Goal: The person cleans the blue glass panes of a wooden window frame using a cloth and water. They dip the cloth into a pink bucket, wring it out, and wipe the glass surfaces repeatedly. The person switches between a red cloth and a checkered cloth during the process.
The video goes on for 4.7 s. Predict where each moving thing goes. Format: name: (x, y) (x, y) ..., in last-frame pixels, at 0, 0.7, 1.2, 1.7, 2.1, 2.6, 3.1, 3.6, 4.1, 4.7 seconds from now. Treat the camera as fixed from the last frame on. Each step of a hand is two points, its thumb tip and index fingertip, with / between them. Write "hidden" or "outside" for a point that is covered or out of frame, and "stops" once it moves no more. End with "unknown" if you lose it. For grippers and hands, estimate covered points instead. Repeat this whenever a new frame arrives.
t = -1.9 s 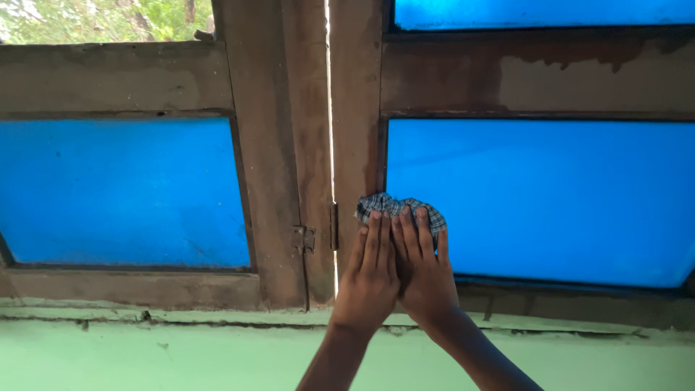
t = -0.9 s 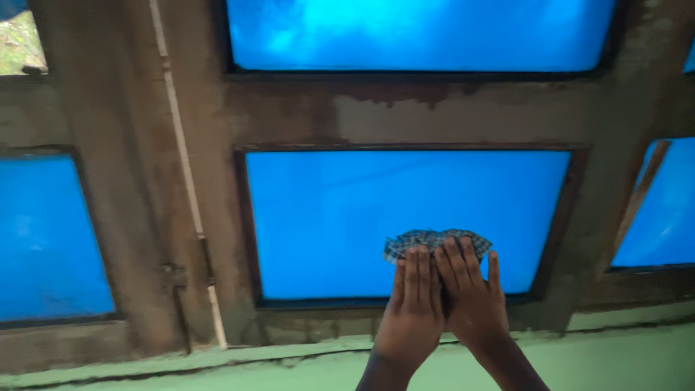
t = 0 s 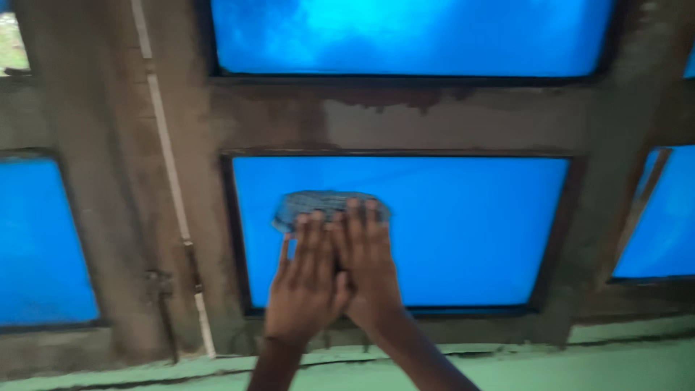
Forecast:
blue and white checkered cloth: (331, 210) (407, 174) (494, 173) (494, 174) outside outside outside outside outside outside
left hand: (343, 273)/(326, 226) (418, 235)/(404, 191) (487, 219)/(491, 186) (485, 211)/(496, 194) (400, 18)/outside outside outside (277, 21)/outside outside outside
right hand: (333, 266)/(340, 215) (411, 231)/(418, 182) (478, 230)/(506, 182) (487, 211)/(515, 167) (425, 45)/outside outside outside (246, 50)/outside outside (266, 4)/outside

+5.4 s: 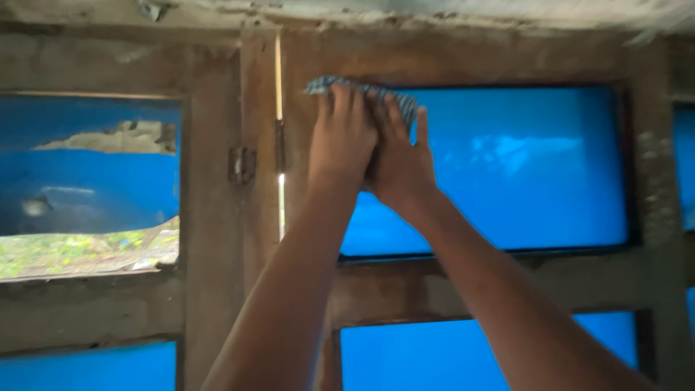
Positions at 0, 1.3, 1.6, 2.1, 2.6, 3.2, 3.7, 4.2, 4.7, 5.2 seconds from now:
blue and white checkered cloth: (366, 102) (368, 117) (370, 111) (394, 101) (518, 97) (556, 108) (497, 139) (358, 137) (397, 162) (498, 163)
left hand: (356, 133)/(354, 104) (346, 158)/(353, 115) (352, 162)/(359, 99) (433, 143)/(387, 98) (576, 137)/(520, 92) (580, 156)/(564, 114) (500, 188)/(502, 143) (366, 195)/(361, 145) (415, 225)/(400, 169) (525, 222)/(508, 167)
right hand: (352, 179)/(360, 111) (353, 200)/(372, 117) (360, 179)/(374, 100) (409, 164)/(405, 101) (534, 156)/(536, 97) (570, 162)/(574, 118) (499, 200)/(514, 149) (366, 210)/(374, 147) (413, 234)/(411, 171) (522, 226)/(516, 173)

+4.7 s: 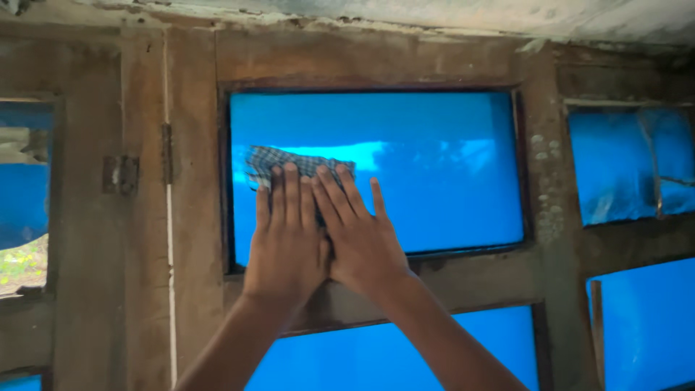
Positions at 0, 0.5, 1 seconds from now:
blue and white checkered cloth: (302, 171) (408, 169) (472, 164)
left hand: (323, 235)/(304, 178) (435, 227)/(416, 174) (498, 221)/(479, 167)
right hand: (324, 244)/(316, 180) (437, 231)/(426, 179) (499, 222)/(491, 172)

